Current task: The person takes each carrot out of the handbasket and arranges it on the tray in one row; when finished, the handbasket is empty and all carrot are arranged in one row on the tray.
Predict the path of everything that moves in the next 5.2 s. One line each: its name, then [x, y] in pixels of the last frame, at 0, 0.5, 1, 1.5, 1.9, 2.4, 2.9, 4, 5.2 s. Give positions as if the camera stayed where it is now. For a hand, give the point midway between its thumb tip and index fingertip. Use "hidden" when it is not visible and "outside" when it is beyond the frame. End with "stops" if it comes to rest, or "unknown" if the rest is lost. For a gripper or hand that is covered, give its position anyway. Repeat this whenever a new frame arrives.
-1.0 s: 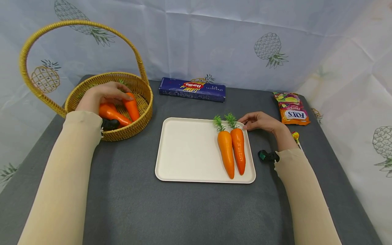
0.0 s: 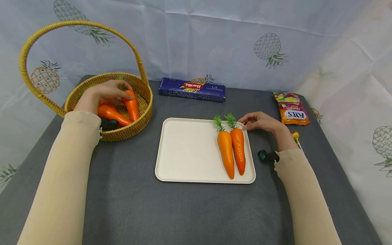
orange carrot with green top: [132, 105] [128, 98] [127, 84] [137, 84] [144, 88] [154, 93] [176, 109] [204, 140] [213, 154]
left hand: [131, 94] [127, 83] [118, 65] [127, 65] [137, 70] [148, 75] [172, 90] [203, 123] [215, 138]

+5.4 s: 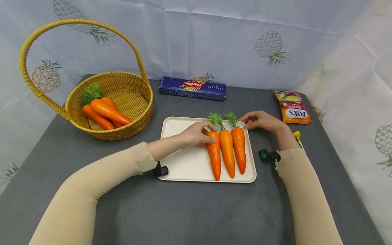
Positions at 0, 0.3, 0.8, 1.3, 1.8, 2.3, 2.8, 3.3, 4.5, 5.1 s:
left hand: [216, 138] [215, 136] [212, 131] [207, 123] [193, 108] [170, 87] [132, 68] [110, 68] [105, 82] [111, 91]

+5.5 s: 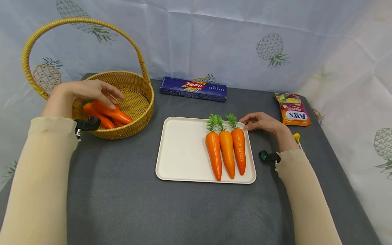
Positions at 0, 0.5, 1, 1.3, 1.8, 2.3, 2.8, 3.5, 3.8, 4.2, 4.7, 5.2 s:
orange carrot with green top: [111, 112] [114, 113] [115, 112] [117, 109] [121, 96] [139, 97] [161, 111] [185, 128] [193, 134] [196, 143] [201, 148] [201, 152]
left hand: [116, 102] [115, 111] [107, 110] [105, 106] [115, 96] [133, 93] [153, 106] [177, 119] [186, 125] [190, 132] [196, 136] [198, 140]

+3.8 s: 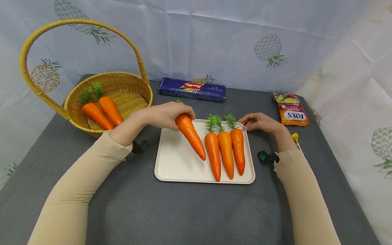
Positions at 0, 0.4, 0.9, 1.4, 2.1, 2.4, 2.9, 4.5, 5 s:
orange carrot with green top: [191, 135] [195, 143] [200, 148] [199, 153] stops
left hand: [184, 126] [189, 133] [194, 137] [197, 141] [200, 131] [196, 130] [198, 137] [118, 67] unknown

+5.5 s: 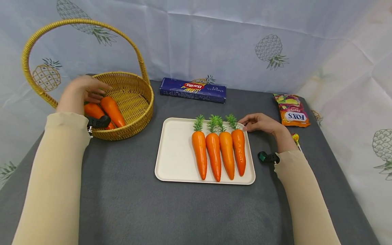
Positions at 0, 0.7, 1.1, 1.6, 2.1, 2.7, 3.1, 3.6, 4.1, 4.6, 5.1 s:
orange carrot with green top: [113, 111] [121, 112] [122, 112] [122, 111] [119, 105] [128, 91] [144, 96] [165, 108] [179, 125] [183, 139] [184, 146]

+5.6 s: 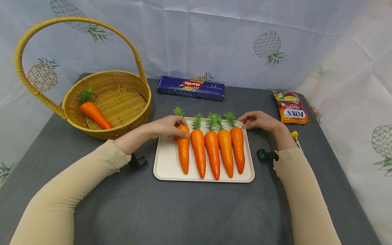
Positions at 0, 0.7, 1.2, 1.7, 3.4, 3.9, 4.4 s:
orange carrot with green top: [96, 114] [96, 114] [96, 114] [96, 114] [96, 114] [102, 114] [104, 115]
left hand: [187, 133] [189, 133] [185, 124] [178, 109] [95, 92] [102, 102] [98, 107]

